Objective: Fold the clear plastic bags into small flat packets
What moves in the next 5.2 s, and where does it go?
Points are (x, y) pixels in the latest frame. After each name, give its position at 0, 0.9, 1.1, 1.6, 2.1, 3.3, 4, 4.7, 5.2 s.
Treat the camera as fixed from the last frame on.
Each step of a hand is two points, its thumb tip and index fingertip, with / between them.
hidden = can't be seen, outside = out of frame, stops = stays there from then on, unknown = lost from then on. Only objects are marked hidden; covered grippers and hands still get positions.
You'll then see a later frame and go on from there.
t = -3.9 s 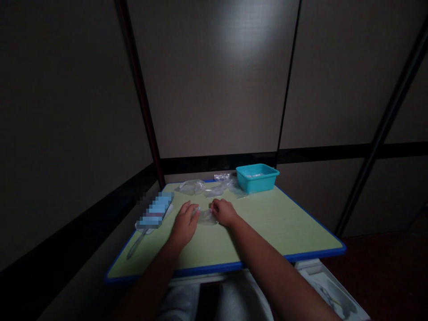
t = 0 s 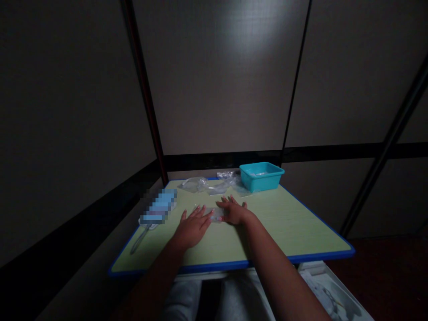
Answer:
clear plastic bag: (211, 214) (209, 212) (209, 213) (208, 213) (213, 213) (222, 209) (212, 208) stops
right hand: (220, 220)/(217, 202) (215, 212)/(214, 201) (215, 212)/(214, 201) (211, 216)/(214, 201) (211, 217)/(214, 201) (232, 207)/(225, 197) (226, 225)/(212, 213) unknown

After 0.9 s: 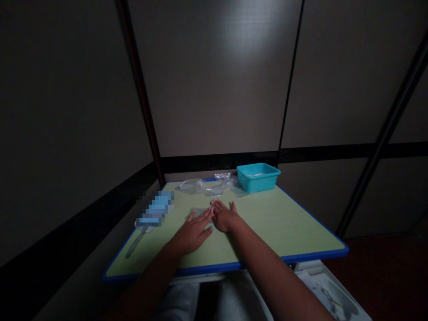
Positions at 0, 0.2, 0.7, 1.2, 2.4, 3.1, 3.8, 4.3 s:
clear plastic bag: (205, 214) (206, 215) (205, 214) (209, 214) (219, 210) (209, 210) stops
left hand: (211, 229)/(215, 214) (211, 227)/(211, 214) (204, 219)/(199, 209) (208, 213)/(206, 206) (214, 211)/(216, 199) (195, 190)/(208, 191) (196, 191)/(209, 193) (192, 189)/(205, 191)
right hand: (212, 214)/(211, 203) (212, 214)/(211, 202) (208, 218)/(211, 202) (208, 219)/(211, 202) (229, 208)/(222, 198) (222, 226)/(208, 215) unknown

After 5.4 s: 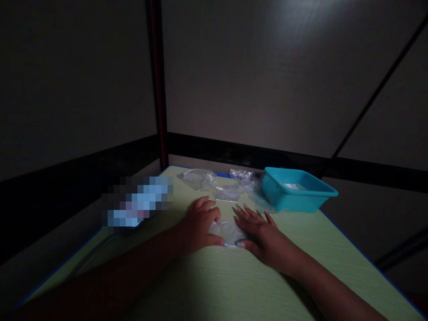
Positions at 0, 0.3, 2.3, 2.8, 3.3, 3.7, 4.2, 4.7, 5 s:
clear plastic bag: (226, 233) (226, 233) (229, 228) (230, 227) (230, 226) (230, 221) (232, 222) (237, 229) (237, 228)
left hand: (223, 248)/(219, 224) (220, 250)/(215, 221) (217, 233)/(234, 221) (221, 234)/(236, 225) (224, 237)/(233, 217) (221, 233)/(231, 216) (222, 231)/(235, 218) (232, 227)/(241, 224) (232, 224)/(237, 211)
right hand: (242, 245)/(233, 218) (243, 246)/(236, 216) (254, 250)/(255, 254) (252, 250)/(246, 246) (250, 251)/(236, 237) (249, 242)/(236, 234) (248, 230)/(241, 218) (253, 218)/(252, 222) (257, 212)/(256, 218)

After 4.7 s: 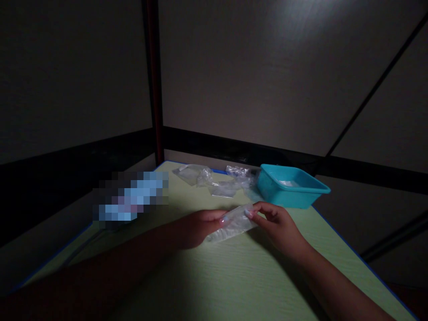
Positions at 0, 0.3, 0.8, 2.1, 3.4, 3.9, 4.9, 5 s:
clear plastic bag: (232, 224) (233, 223) (235, 226) (241, 223) stops
left hand: (227, 222)/(236, 219) (228, 219)/(232, 206) (218, 204)/(218, 206) (234, 255)/(246, 230) (235, 257)/(245, 233) stops
right hand: (249, 213)/(247, 217) (253, 207)/(251, 213) (249, 210)/(249, 216) (255, 207)/(255, 204) (250, 213)/(254, 216) (252, 214)/(256, 218) (251, 210)/(257, 217) (251, 208)/(258, 215)

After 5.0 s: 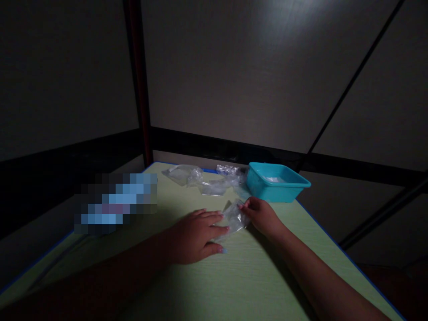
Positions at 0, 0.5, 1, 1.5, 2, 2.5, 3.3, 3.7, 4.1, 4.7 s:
clear plastic bag: (231, 219) (231, 218) (230, 217) (225, 220) (223, 223) (222, 226) (221, 225) stops
left hand: (222, 253)/(232, 231) (223, 251)/(233, 230) (222, 252)/(230, 232) (221, 249)/(232, 227) (217, 238)/(219, 231) (213, 220)/(215, 218) (218, 246)/(230, 238) (215, 237)/(225, 232) (212, 232)/(219, 219) (210, 234)/(214, 219)
right hand: (239, 205)/(246, 211) (236, 203)/(241, 210) (232, 232)/(224, 221) (234, 229)/(223, 206) (235, 231)/(224, 205) (226, 246)/(222, 208) unknown

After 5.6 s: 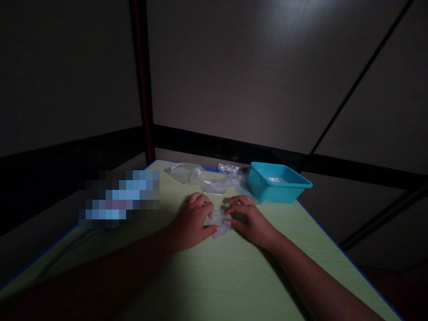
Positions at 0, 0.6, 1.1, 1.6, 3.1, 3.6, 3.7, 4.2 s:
left hand: (216, 228)/(212, 219) (219, 234)/(210, 215) (215, 231)/(209, 219) (217, 237)/(208, 217) (217, 242)/(206, 215) stops
right hand: (227, 222)/(225, 215) (228, 230)/(223, 208) (225, 233)/(218, 214) (226, 228)/(221, 205) (233, 254)/(225, 215) (241, 258)/(227, 225) (242, 253)/(229, 221) (234, 246)/(227, 211)

